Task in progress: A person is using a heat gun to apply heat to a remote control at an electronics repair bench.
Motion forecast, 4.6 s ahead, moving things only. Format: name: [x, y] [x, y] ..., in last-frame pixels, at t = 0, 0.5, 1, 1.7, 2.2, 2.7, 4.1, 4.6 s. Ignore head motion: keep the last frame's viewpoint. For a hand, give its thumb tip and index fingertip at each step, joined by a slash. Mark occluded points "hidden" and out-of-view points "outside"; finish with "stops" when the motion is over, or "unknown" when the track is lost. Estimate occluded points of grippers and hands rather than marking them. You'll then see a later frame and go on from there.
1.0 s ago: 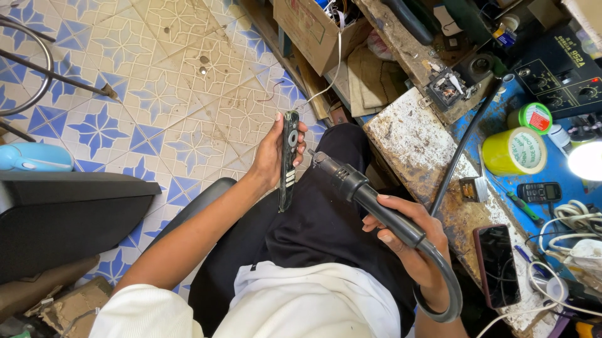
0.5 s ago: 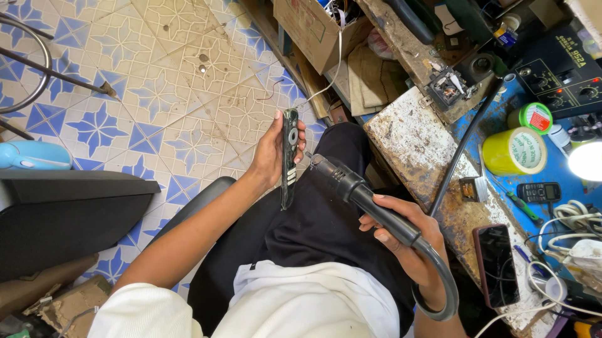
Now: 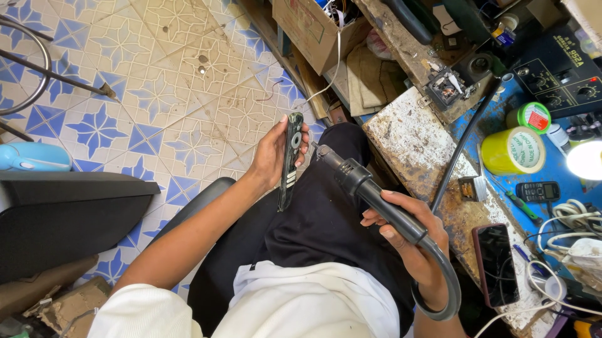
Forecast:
black remote control: [290, 161] [291, 162] [290, 162] [290, 162] [285, 157] [279, 161] [302, 153] [305, 158]
black heat gun with hose: [372, 194] [371, 199] [369, 201] [370, 195] [372, 207] [421, 200] [403, 197] [400, 191]
left hand: [286, 116]/[308, 129] [286, 118]/[309, 129] [277, 110]/[307, 129] [278, 109]/[315, 125] [264, 106]/[302, 117] [278, 115]/[281, 128] [301, 132]/[322, 141] [301, 129]/[326, 158]
right hand: [384, 228]/[384, 193] [383, 231]/[381, 196] [383, 233]/[381, 198] [382, 229]/[380, 195] [388, 240]/[383, 204] [430, 242]/[439, 208] [412, 240]/[418, 212] [409, 234]/[415, 205]

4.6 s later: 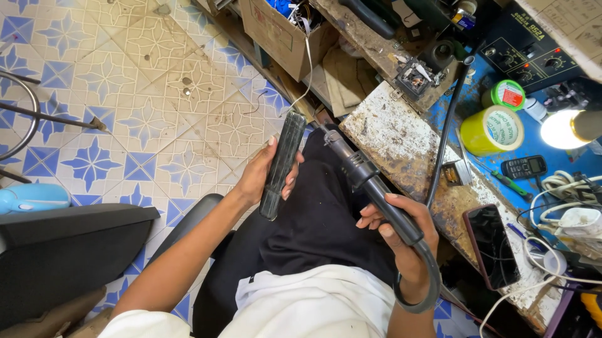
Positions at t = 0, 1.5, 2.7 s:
black remote control: [282, 166] [249, 143] [271, 166]
black heat gun with hose: [373, 187] [339, 222] [495, 33]
left hand: [273, 138]/[303, 163] [227, 124]/[252, 125] [272, 143]/[284, 147]
right hand: [386, 227]/[388, 198] [356, 252]/[344, 225] [481, 46]/[486, 56]

